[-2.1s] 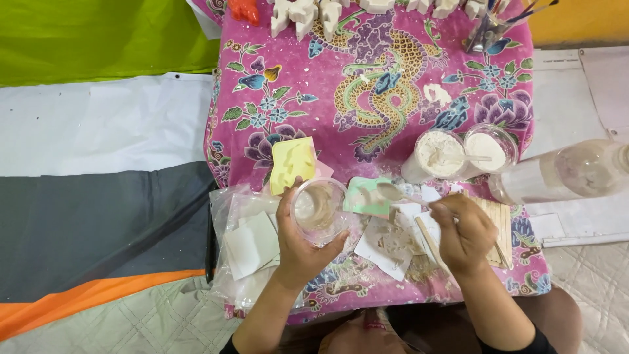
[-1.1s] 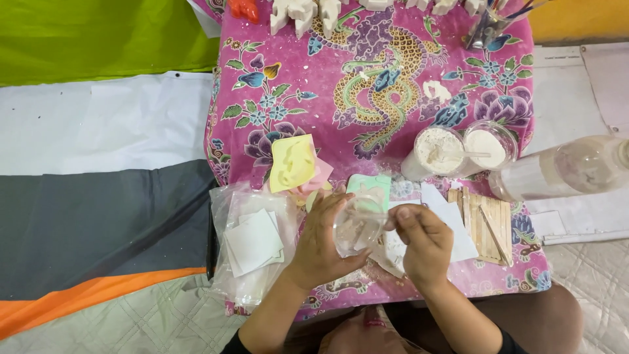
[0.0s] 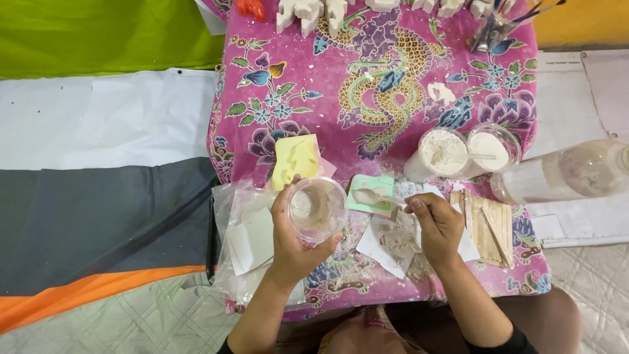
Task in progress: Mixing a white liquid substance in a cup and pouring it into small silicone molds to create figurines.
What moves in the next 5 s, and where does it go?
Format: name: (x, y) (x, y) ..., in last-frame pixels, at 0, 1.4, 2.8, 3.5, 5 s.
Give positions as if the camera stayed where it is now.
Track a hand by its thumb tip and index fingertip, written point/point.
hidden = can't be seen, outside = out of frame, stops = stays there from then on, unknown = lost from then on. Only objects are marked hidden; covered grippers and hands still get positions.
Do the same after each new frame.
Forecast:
clear plastic mixing cup: (316, 209) (321, 214) (378, 159) stops
green silicone mold: (371, 194) (371, 194) (376, 222) (375, 222) (359, 223)
clear plastic spoon: (381, 198) hidden hidden hidden (396, 158)
left hand: (343, 233)/(294, 186) (347, 240)/(300, 189) (400, 183)/(358, 136) (343, 219)/(346, 197) (333, 225)/(329, 202)
right hand: (413, 198)/(405, 202) (410, 216)/(412, 201) (391, 235)/(391, 215) (396, 225)/(386, 206) (379, 225)/(391, 197)

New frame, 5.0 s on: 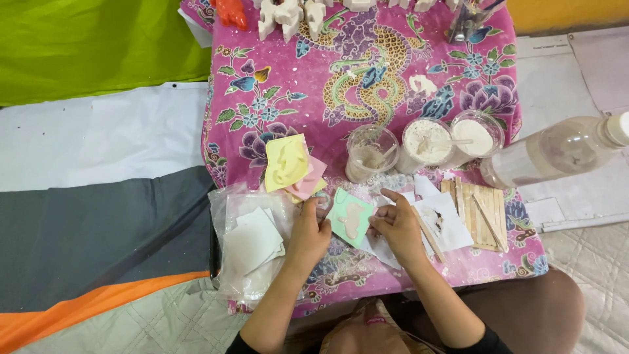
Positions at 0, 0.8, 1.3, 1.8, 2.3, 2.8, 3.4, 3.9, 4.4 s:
clear plastic mixing cup: (371, 153) (371, 153) (371, 153) (371, 153) (377, 153) (371, 152) (386, 171) stops
clear plastic spoon: (385, 152) (385, 152) (385, 152) (385, 152) (384, 153) (383, 153) (397, 175) stops
clear plastic spoon: (452, 143) (452, 143) (452, 143) (452, 143) (443, 144) (448, 152) (459, 150) (417, 176) (445, 150)
left hand: (328, 222)/(323, 201) (324, 219)/(315, 196) (321, 221)/(314, 199) (351, 205)/(325, 178) (394, 178)/(363, 129) (392, 168)/(352, 131) (402, 200)/(369, 141) stops
right hand: (373, 220)/(384, 192) (366, 213)/(376, 186) (365, 215)/(374, 190) (444, 185)/(448, 186) (462, 145)/(454, 147) (484, 150)/(474, 150) (515, 153)/(505, 152) (441, 181)/(431, 182) (462, 153)/(453, 156)

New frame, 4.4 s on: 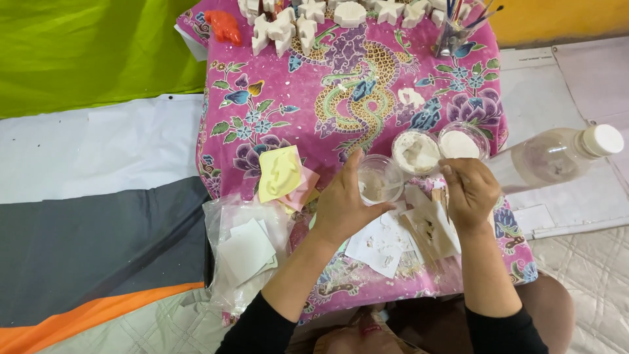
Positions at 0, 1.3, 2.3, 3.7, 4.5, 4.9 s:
clear plastic spoon: (432, 159) (405, 190) (440, 157) (440, 162) stops
clear plastic water bottle: (546, 159) (546, 159) (546, 159) (546, 159) (512, 270) (456, 328)
white bottle cap: (602, 141) (602, 141) (602, 141) (602, 141) (556, 231) (496, 314)
left hand: (396, 205)/(358, 149) (397, 209)/(359, 151) (399, 212)/(363, 151) (395, 210)/(349, 147) (459, 255)/(484, 197) (453, 312)/(518, 292)
right hand: (449, 163)/(441, 166) (421, 191)/(413, 192) (484, 156)/(475, 154) (520, 178)/(608, 195) (529, 301)/(533, 201) (486, 329)/(486, 224)

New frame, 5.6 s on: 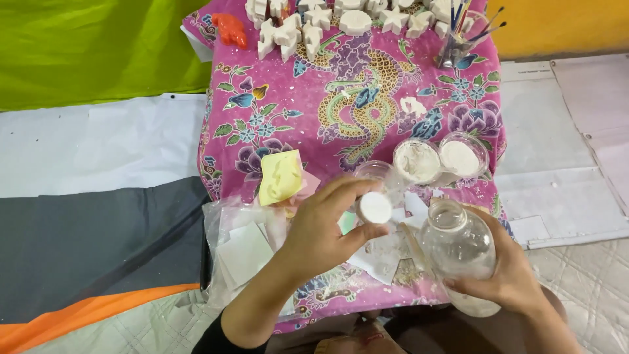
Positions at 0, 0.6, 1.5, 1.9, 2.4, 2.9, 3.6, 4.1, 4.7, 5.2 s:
clear plastic water bottle: (461, 254) (457, 237) (451, 233) (449, 229) (449, 231) (447, 231) (441, 254) (444, 259) (458, 231) (449, 225)
white bottle cap: (374, 207) hidden hidden hidden hidden hidden (373, 213) (345, 213) hidden hidden
left hand: (388, 232)/(380, 186) (350, 246)/(364, 204) (359, 246)/(365, 208) (360, 245)/(365, 208) (359, 246)/(365, 207) (359, 245)/(364, 207) (380, 232)/(380, 199) (359, 229)/(348, 195) (372, 247)/(371, 206) (371, 246)/(371, 207)
right hand: (452, 286)/(464, 212) (456, 275)/(459, 207) (455, 271)/(456, 203) (454, 268)/(456, 201) (454, 269)/(455, 203) (451, 269)/(452, 202) (433, 288)/(456, 218) (434, 290)/(461, 217) (456, 263)/(467, 194) (453, 260)/(459, 193)

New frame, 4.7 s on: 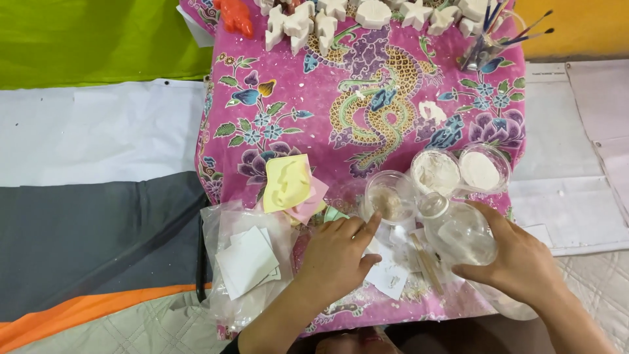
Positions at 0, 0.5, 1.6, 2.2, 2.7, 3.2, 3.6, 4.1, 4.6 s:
clear plastic water bottle: (467, 244) (459, 238) (431, 286) outside (597, 221) (551, 181) stops
white bottle cap: hidden hidden (413, 274) outside outside (616, 162) (617, 172) stops
left hand: (377, 257)/(378, 214) (376, 255)/(378, 215) (417, 284)/(409, 250) outside (394, 239)/(360, 162) (398, 226)/(365, 160) (403, 217)/(362, 155) (398, 209)/(351, 155) (401, 212)/(351, 157)
right hand: (460, 274)/(475, 204) (457, 270)/(467, 201) (410, 303)/(456, 250) outside/(430, 305) (553, 218)/outside (515, 169)/(606, 170) (509, 182)/(607, 183) (510, 189)/(615, 186) (516, 199)/(620, 194)

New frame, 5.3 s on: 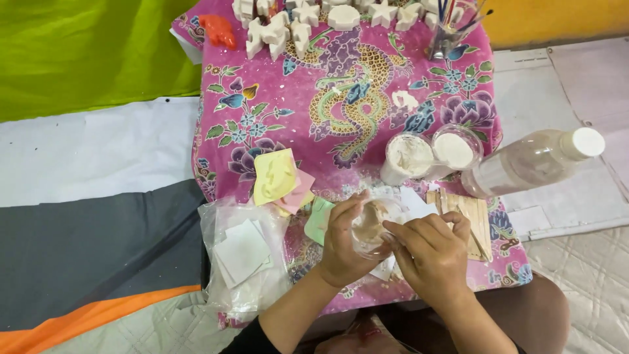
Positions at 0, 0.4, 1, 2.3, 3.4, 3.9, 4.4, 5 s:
clear plastic mixing cup: (376, 227) (372, 236) (386, 247) (383, 242) (381, 232) (374, 230) (403, 250) (398, 249)
clear plastic spoon: (378, 224) (380, 231) (383, 245) (378, 242) hidden (369, 234) (403, 243) (398, 241)
left hand: (394, 239)/(361, 205) (388, 260)/(370, 229) (405, 276)/(374, 235) (395, 271)/(369, 239) (401, 257)/(370, 234) (396, 264)/(363, 226) (418, 284)/(394, 244) (418, 279)/(386, 244)
right hand: (393, 236)/(386, 224) (388, 255)/(373, 245) (398, 246)/(394, 241) (384, 249)/(383, 249) (379, 235)/(379, 237) (387, 240)/(380, 236) (414, 258)/(409, 254) (410, 246)/(407, 246)

